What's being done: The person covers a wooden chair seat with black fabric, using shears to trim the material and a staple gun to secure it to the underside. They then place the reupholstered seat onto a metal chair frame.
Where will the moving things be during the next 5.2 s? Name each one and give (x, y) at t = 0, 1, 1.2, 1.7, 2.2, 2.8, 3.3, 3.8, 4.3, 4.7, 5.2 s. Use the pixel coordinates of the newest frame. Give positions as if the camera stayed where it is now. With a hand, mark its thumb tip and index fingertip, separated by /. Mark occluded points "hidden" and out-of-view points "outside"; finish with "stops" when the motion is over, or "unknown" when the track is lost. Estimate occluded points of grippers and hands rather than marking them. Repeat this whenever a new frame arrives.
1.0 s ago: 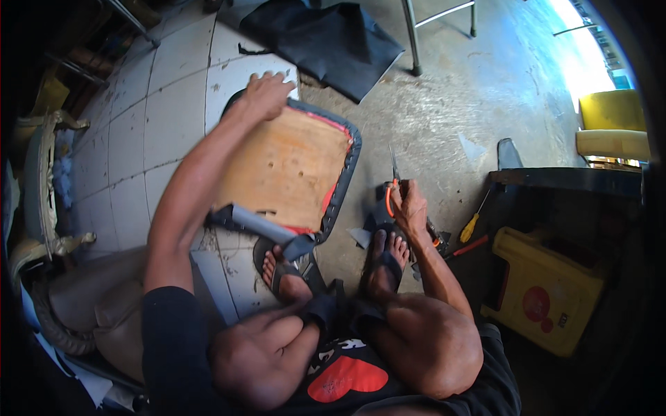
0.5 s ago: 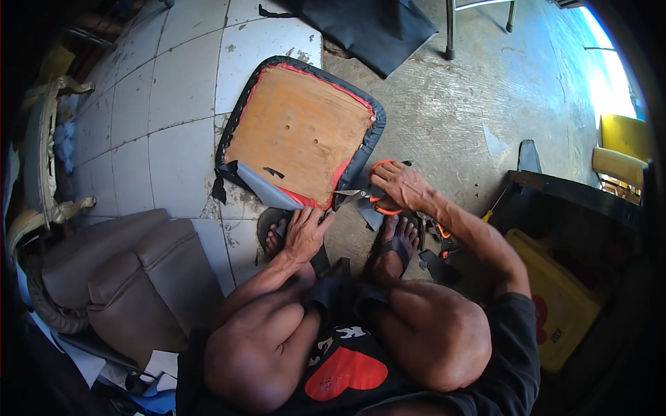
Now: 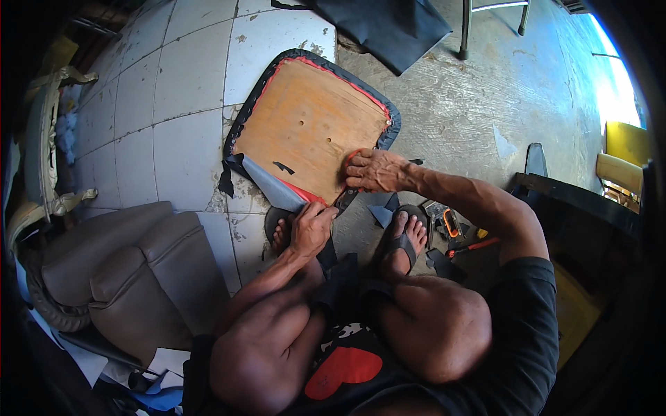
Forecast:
wooden chair seat with black cover: (312, 130) (315, 115) (316, 110) (326, 105) (329, 106) (330, 108) (326, 114) (325, 112) (328, 107) (328, 115) (328, 108)
orange-handled shears: (350, 179) (374, 205) (375, 200) (376, 209) hidden hidden (425, 172) (496, 195) stops
metal staple gun: (446, 220) (446, 220) (446, 220) (446, 220) (446, 220) (446, 220) (442, 215) (438, 209) (415, 176) (409, 178) (419, 163)
black and grey fabric strip: (268, 185) (277, 162) (278, 158) (311, 164) (315, 182) (318, 187) (143, 128) (158, 133) stops
left hand: (329, 215)/(333, 209) (344, 190)/(347, 187) (350, 179)/(351, 176) (389, 181)/(391, 178) (422, 192)/(423, 187) (442, 208)/(444, 208) (176, 126)/(171, 122) (351, 192)/(375, 164) (368, 182)/(384, 159) (368, 186)/(383, 166) (369, 183)/(384, 160)
right hand: (362, 189)/(353, 182) (376, 211)/(381, 198) (377, 208)/(383, 196) (372, 193)/(371, 186) (330, 178)/(329, 169) (304, 174)/(303, 159) (425, 169)/(439, 168) (435, 218)/(447, 208) (412, 189)/(422, 181) (411, 190)/(416, 180) (422, 180)/(421, 167)

